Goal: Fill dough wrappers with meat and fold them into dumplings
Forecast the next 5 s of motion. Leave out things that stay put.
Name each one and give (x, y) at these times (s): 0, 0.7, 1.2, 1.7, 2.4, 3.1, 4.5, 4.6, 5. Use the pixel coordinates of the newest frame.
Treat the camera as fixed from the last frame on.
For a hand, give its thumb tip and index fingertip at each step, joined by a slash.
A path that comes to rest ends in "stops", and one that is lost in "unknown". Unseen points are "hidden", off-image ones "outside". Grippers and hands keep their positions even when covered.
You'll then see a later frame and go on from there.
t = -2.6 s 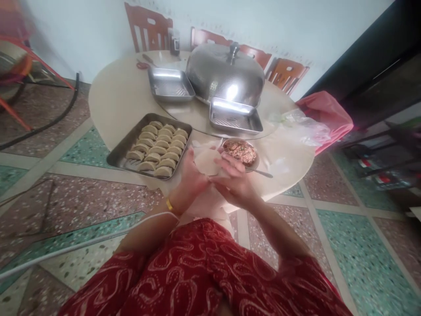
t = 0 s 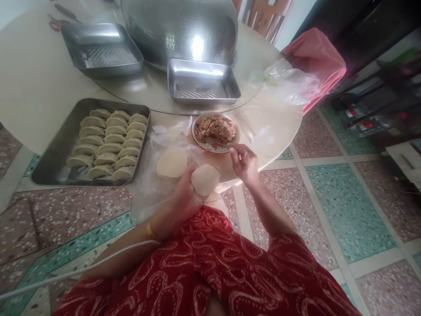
round dough wrapper: (205, 179) (201, 180) (200, 181) (203, 181) (202, 181) (203, 180) (199, 186) stops
metal spoon: (224, 146) (214, 145) (212, 143) (232, 145) (232, 147) (234, 144) (231, 149) (229, 152) (233, 148)
left hand: (194, 163)/(213, 164) (189, 165)/(208, 164) (189, 166)/(207, 165) (192, 166)/(211, 166) (191, 166)/(210, 167) (192, 166)/(210, 166) (188, 171)/(208, 169) stops
right hand: (234, 150)/(231, 147) (221, 149)/(216, 148) (220, 150)/(212, 153) (242, 148)/(237, 146) (236, 151)/(232, 152) (247, 147)/(241, 148) (243, 154)/(239, 153) (240, 155)/(236, 155) (244, 151)/(239, 150)

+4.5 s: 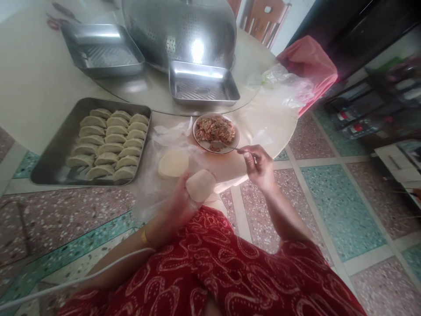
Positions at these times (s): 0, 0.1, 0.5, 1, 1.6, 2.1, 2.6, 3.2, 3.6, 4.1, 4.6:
round dough wrapper: (201, 185) (201, 185) (202, 185) (201, 185) (200, 183) (199, 183) (200, 183) (204, 180) (205, 163) (206, 170) (208, 175)
metal spoon: (233, 148) (231, 151) (233, 148) (220, 147) (213, 145) (219, 145) (227, 152) (228, 152) (228, 149) (237, 161) (235, 172)
left hand: (190, 170)/(209, 169) (190, 171)/(208, 169) (191, 170)/(208, 169) (192, 169)/(209, 169) (191, 167)/(208, 167) (189, 168)/(207, 168) (191, 169)/(208, 168) (194, 165)/(212, 166) (193, 149)/(208, 147) (191, 155)/(212, 155) (192, 158)/(216, 161)
right hand: (244, 153)/(240, 152) (241, 154)/(237, 154) (244, 150)/(239, 150) (225, 151)/(220, 149) (226, 156)/(216, 154) (225, 150)/(217, 149) (234, 155)/(228, 156) (239, 156)/(231, 155) (246, 148)/(240, 151) (256, 169)/(252, 164) (252, 180)/(248, 178)

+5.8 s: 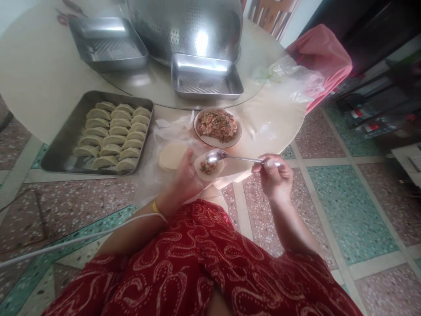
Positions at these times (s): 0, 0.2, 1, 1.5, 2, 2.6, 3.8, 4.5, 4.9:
metal spoon: (240, 159) (244, 169) (240, 142) (237, 143) (234, 136) (226, 141) (236, 158) (237, 168) (234, 174)
right hand: (266, 161)/(260, 161) (272, 176)/(267, 173) (251, 149)/(245, 149) (246, 145)/(240, 148) (252, 136)/(247, 139) (231, 143)/(223, 144) (254, 162)/(248, 161) (258, 176)/(250, 176) (254, 181)/(244, 183)

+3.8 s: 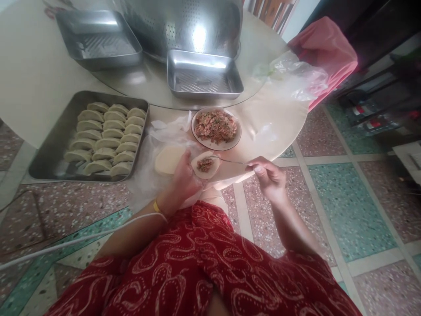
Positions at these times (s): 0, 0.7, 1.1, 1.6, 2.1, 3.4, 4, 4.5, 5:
metal spoon: (236, 162) (236, 175) (234, 182) (235, 170) (247, 168) (240, 158) (235, 158) (234, 160) (238, 162)
left hand: (190, 150)/(212, 150) (189, 152)/(214, 152) (189, 152)/(213, 153) (189, 151)/(214, 152) (188, 150)/(214, 150) (178, 146)/(206, 141) (182, 147)/(209, 141) stops
right hand: (255, 167)/(248, 166) (259, 184)/(251, 185) (255, 190)/(244, 193) (258, 175)/(249, 178) (275, 171)/(269, 172) (268, 154)/(258, 157) (260, 154)/(250, 159) (261, 158)/(252, 162) (269, 162)/(260, 164)

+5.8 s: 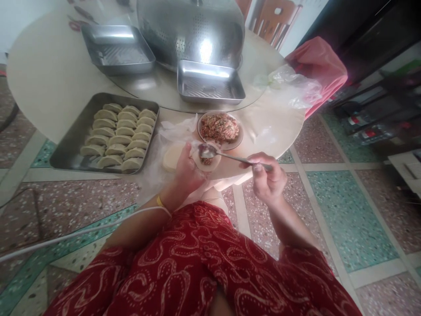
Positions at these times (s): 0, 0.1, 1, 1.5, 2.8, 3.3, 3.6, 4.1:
round dough wrapper: (207, 157) (206, 157) (206, 157) (207, 158) (206, 157) (203, 162) (214, 166) (235, 171)
metal spoon: (236, 159) (232, 159) (236, 169) (240, 166) (245, 155) (239, 144) (235, 144) (233, 144)
left hand: (191, 143)/(212, 142) (190, 142)/(212, 142) (186, 140)/(214, 141) (187, 139)/(217, 142) (193, 143)/(212, 138) (187, 146)/(210, 145) (199, 147)/(222, 150) (223, 150)/(242, 155)
right hand: (252, 166)/(246, 161) (251, 166)/(244, 162) (265, 179)/(255, 178) (269, 174)/(262, 173) (260, 157)/(255, 154) (259, 143)/(253, 143) (248, 147)/(242, 146) (272, 133)/(263, 131)

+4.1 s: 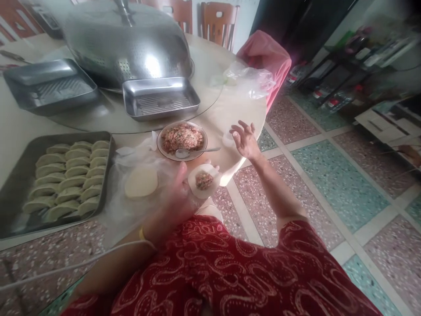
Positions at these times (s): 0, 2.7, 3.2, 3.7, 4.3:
left hand: (185, 163)/(208, 162) (177, 163)/(217, 163) stops
right hand: (233, 131)/(228, 130) (204, 180)/(186, 184) (235, 131)/(227, 133) (240, 132)/(225, 132) (205, 184)/(185, 176)

